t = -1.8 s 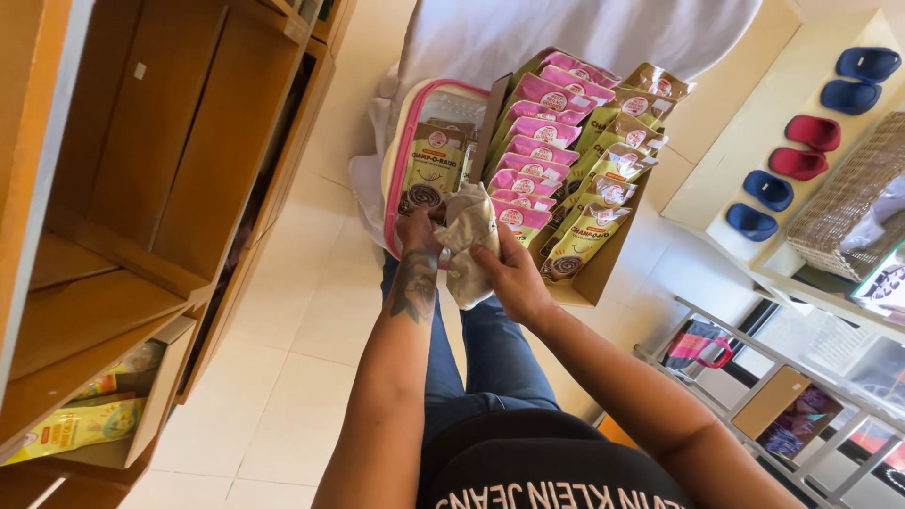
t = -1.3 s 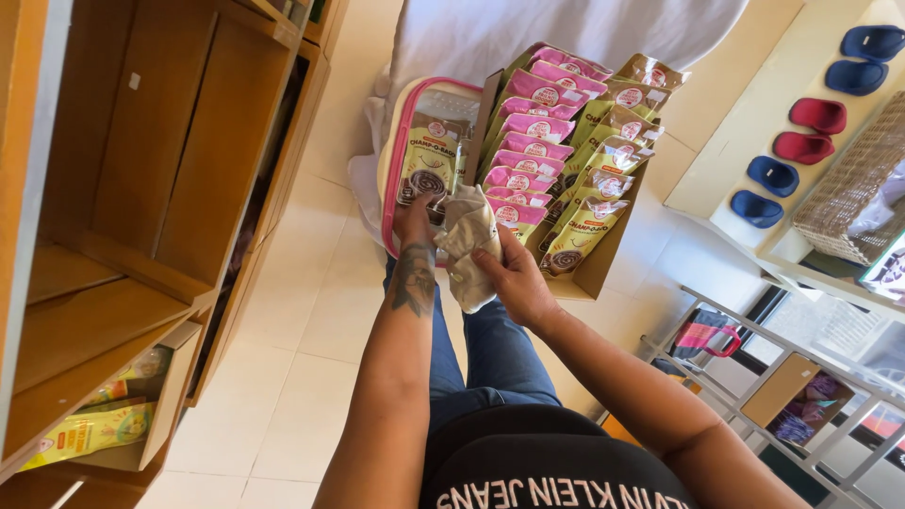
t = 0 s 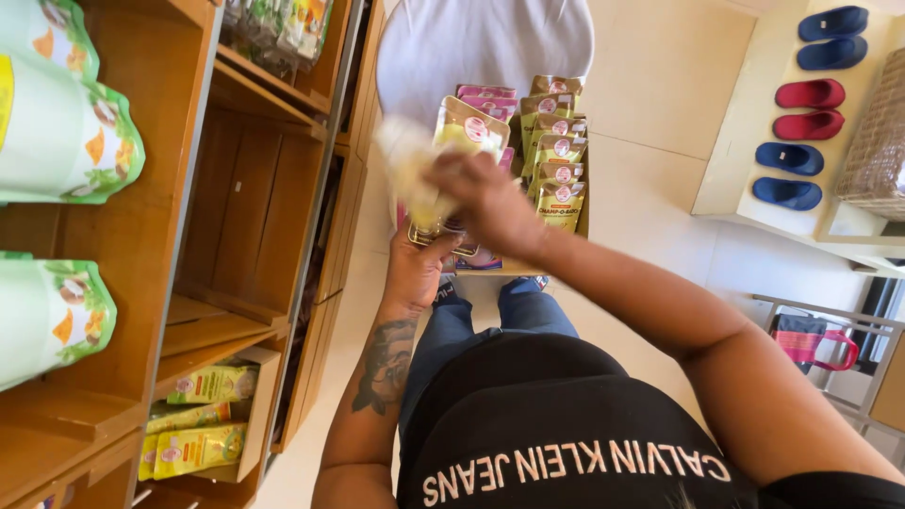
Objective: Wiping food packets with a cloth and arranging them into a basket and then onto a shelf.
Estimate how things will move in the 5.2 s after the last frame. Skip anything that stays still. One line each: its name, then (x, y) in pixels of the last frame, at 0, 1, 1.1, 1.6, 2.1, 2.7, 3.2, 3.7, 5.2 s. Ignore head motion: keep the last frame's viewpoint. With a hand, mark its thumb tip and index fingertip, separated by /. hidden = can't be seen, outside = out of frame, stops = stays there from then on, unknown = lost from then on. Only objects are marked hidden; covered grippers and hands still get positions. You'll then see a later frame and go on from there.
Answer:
white cloth: (412, 167) (618, 176) (631, 194) (629, 223) (620, 216) (573, 226) (499, 255) (446, 240) (448, 229)
yellow-brown Champ-O-Rado packet: (460, 163) (542, 177) (560, 191) (584, 210) (581, 207) (560, 211) stops
yellow-brown Champ-O-Rado packet: hidden (436, 199) (436, 199) (436, 199) (436, 199) (436, 199) (436, 199) (436, 199) (443, 181)
left hand: (466, 240)/(444, 203) (520, 223)/(514, 190) (540, 225)/(533, 196) (573, 222)/(552, 208) (569, 224)/(552, 195) (564, 230)/(566, 212) (434, 251)/(431, 236) (437, 232)/(437, 218) (437, 205)/(435, 208)
right hand: (463, 191)/(425, 176) (598, 193)/(596, 161) (602, 195)/(610, 177) (618, 208)/(623, 197) (620, 214)/(628, 208) (569, 236)/(574, 222) (495, 257)/(496, 246) (444, 248)/(446, 241) (450, 229)/(453, 223)

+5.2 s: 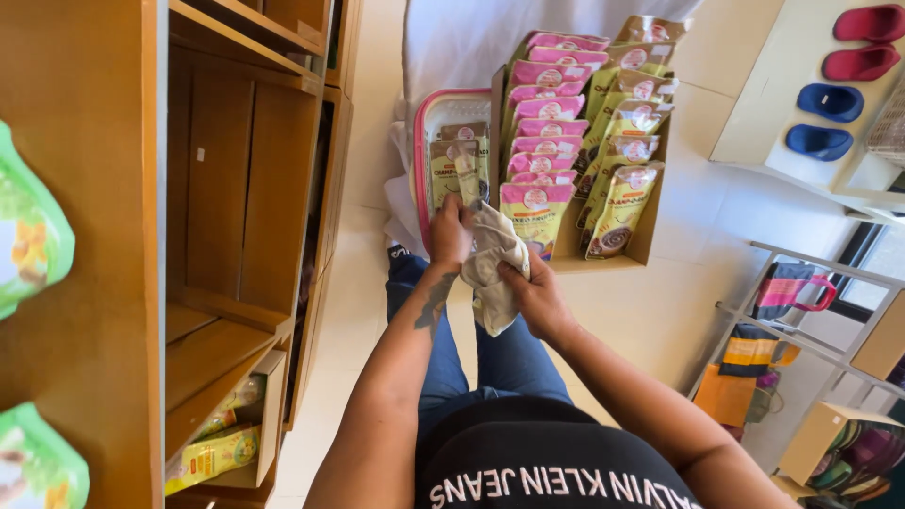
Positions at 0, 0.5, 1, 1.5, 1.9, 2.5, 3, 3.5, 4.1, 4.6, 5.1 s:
white cloth: (495, 264) (557, 294) (507, 400) (595, 317) (644, 445) (664, 435) (577, 474) (697, 381) (685, 295) (666, 270) (667, 270)
yellow-brown Champ-O-Rado packet: (468, 177) (460, 281) (468, 327) (488, 373) (526, 406) (560, 411) (499, 373) (611, 311) (646, 247) (638, 221) (638, 218)
left hand: (465, 210)/(461, 214) (445, 318)/(438, 304) (413, 349)/(490, 310) (443, 404)/(501, 347) (534, 420)/(520, 388) (558, 416)/(534, 380) (475, 390)/(531, 324) (577, 302)/(562, 276) (612, 230)/(609, 214) (609, 190)/(602, 172) (604, 186)/(600, 175)
right hand: (498, 266)/(501, 257) (558, 287)/(556, 274) (571, 383)/(531, 385) (603, 338)/(590, 308) (606, 433)/(591, 404) (617, 423)/(628, 404) outside (645, 354)/(638, 323) (664, 260)/(662, 243) (651, 235)/(659, 225) (647, 235)/(662, 226)

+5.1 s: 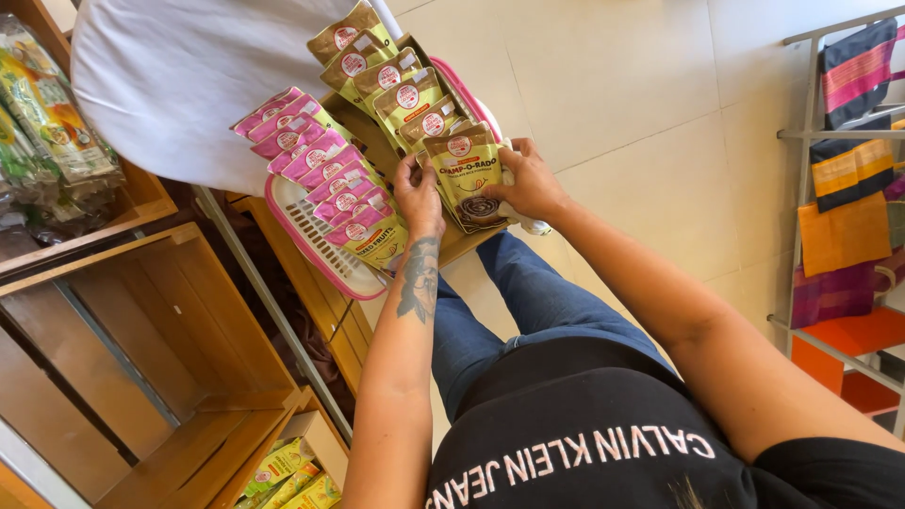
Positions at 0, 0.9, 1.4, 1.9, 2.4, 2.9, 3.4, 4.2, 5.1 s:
white cloth: (523, 212) (505, 179) (492, 180) (501, 230) (475, 145) (463, 116) (464, 118) (453, 113) (423, 196)
yellow-brown Champ-O-Rado packet: (470, 178) (466, 181) (457, 185) (452, 186) (447, 193) stops
left hand: (430, 164)/(420, 156) (413, 139)/(395, 132) (424, 152)/(381, 142) (401, 140)/(375, 158) (391, 143)/(365, 157) (387, 144)/(359, 149) (392, 138)/(374, 131) (356, 94)/(321, 80) (391, 198)/(378, 170)
right hand: (480, 193)/(498, 171) (481, 192)/(492, 164) (491, 196)/(487, 162) (483, 218)/(489, 181) (462, 118)/(452, 102) (401, 82)/(410, 78) (394, 87)/(403, 82) (428, 64)/(397, 42) (415, 156)/(414, 133)

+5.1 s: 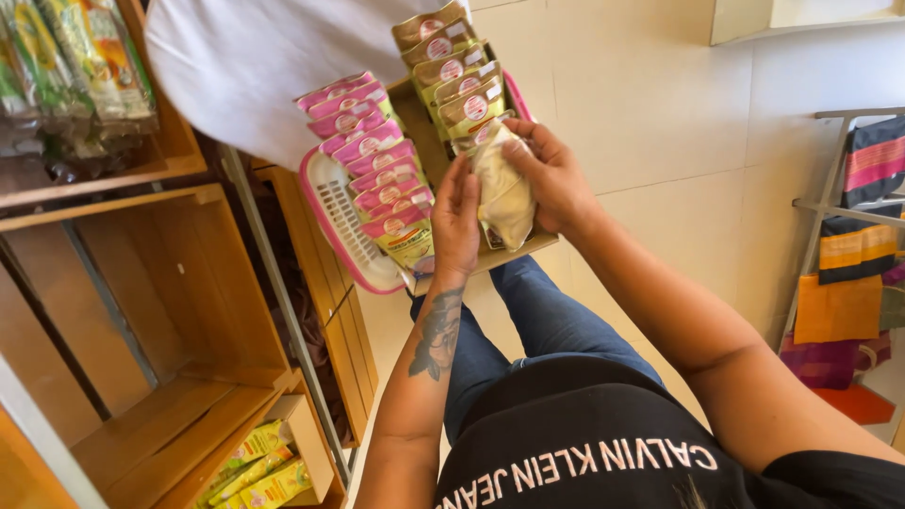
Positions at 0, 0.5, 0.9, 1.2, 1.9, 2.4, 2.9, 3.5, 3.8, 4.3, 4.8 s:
white cloth: (502, 187) (400, 314) (366, 298) (376, 292) (370, 322) (297, 335) (326, 362) (357, 426) (369, 359) (369, 366) (504, 360)
yellow-brown Champ-O-Rado packet: hidden (369, 208) (369, 208) (369, 193) (338, 210) (322, 288) (309, 311) (322, 352) (372, 370) (370, 383) (379, 334)
left hand: (471, 183)/(459, 153) (347, 276)/(340, 264) (375, 233)/(367, 221) (404, 214)/(369, 197) (356, 242)/(338, 215) (288, 324)/(312, 297) (301, 361)/(299, 322) (295, 394)/(314, 323) (301, 396)/(353, 327) (291, 409)/(351, 334) (367, 348)/(365, 314)
right hand: (506, 145)/(504, 123) (393, 298)/(397, 285) (366, 293)/(368, 261) (377, 286)/(384, 256) (371, 313)/(364, 292) (340, 385)/(299, 363) (369, 419)/(332, 386) (377, 452)/(344, 416) (384, 384)/(349, 355) (387, 382)/(351, 352) (483, 351)/(449, 316)

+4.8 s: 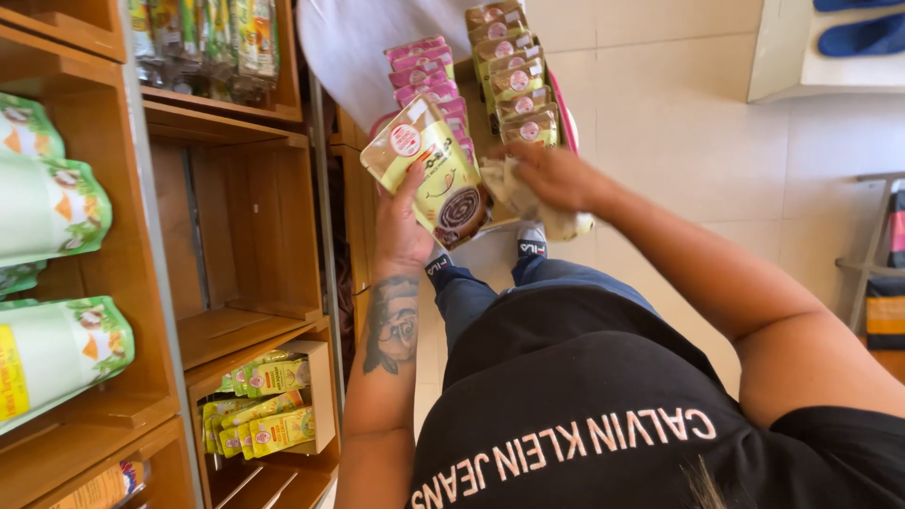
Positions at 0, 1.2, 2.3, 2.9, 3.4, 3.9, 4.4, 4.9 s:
white cloth: (530, 198) (585, 185) (555, 219) (554, 215) (556, 220) (561, 211) (577, 118) (566, 115)
yellow-brown Champ-O-Rado packet: (428, 173) (551, 147) (550, 142) (549, 138) (544, 142) (542, 136) (540, 137) (535, 143)
left hand: (419, 167)/(421, 152) (541, 166)/(518, 150) (548, 189)/(520, 151) (553, 177)/(531, 168) (550, 179)/(528, 167) (548, 156)/(512, 125) (551, 165)/(519, 147) (552, 166)/(528, 158)
right hand: (514, 177)/(489, 155) (576, 146)/(574, 142) (543, 180)/(559, 179) (542, 175)/(564, 164) (548, 181)/(564, 169) (548, 172)/(566, 172) (563, 95)/(539, 75) (542, 87)/(534, 71)

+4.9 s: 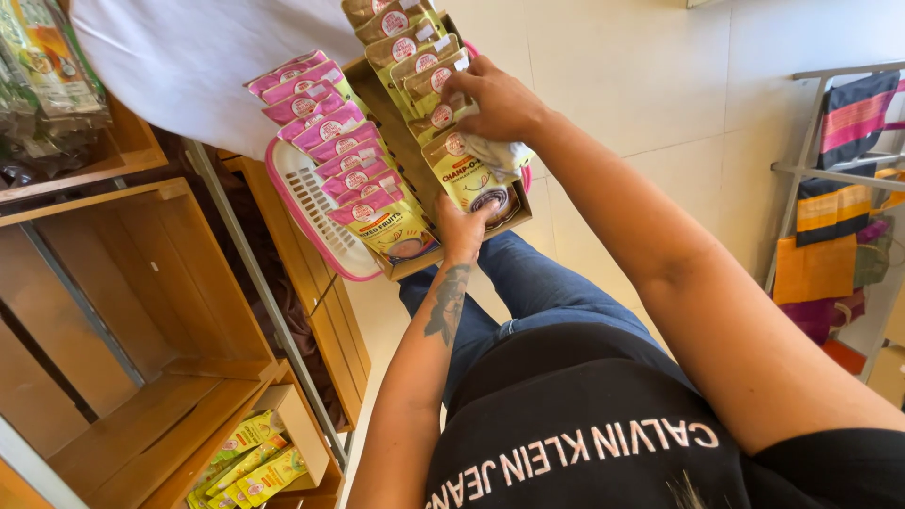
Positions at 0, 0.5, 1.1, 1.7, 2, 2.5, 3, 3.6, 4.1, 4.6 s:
white cloth: (499, 151) (490, 131) (519, 157) (453, 214) (394, 231) (365, 249) (349, 218) (326, 217) (300, 283) (371, 273)
yellow-brown Champ-O-Rado packet: hidden hidden hidden hidden (333, 177) (333, 177) (333, 177) (330, 177) (271, 268) (321, 330)
left hand: (494, 203)/(464, 193) (484, 193)/(450, 174) (489, 208)/(422, 168) (442, 225)/(408, 181) (395, 250)/(372, 213) (344, 238)/(333, 230) (385, 185)/(341, 185) (354, 202)/(344, 198) (327, 288)/(297, 267) (344, 355)/(310, 320)
right hand: (463, 120)/(448, 99) (453, 79)/(462, 77) (513, 102)/(513, 99) (465, 189)/(460, 166) (391, 272)/(373, 222) (367, 237)/(368, 222) (356, 215)/(355, 218) (329, 218)/(331, 217) (314, 301)/(299, 280) (333, 248)/(339, 249)

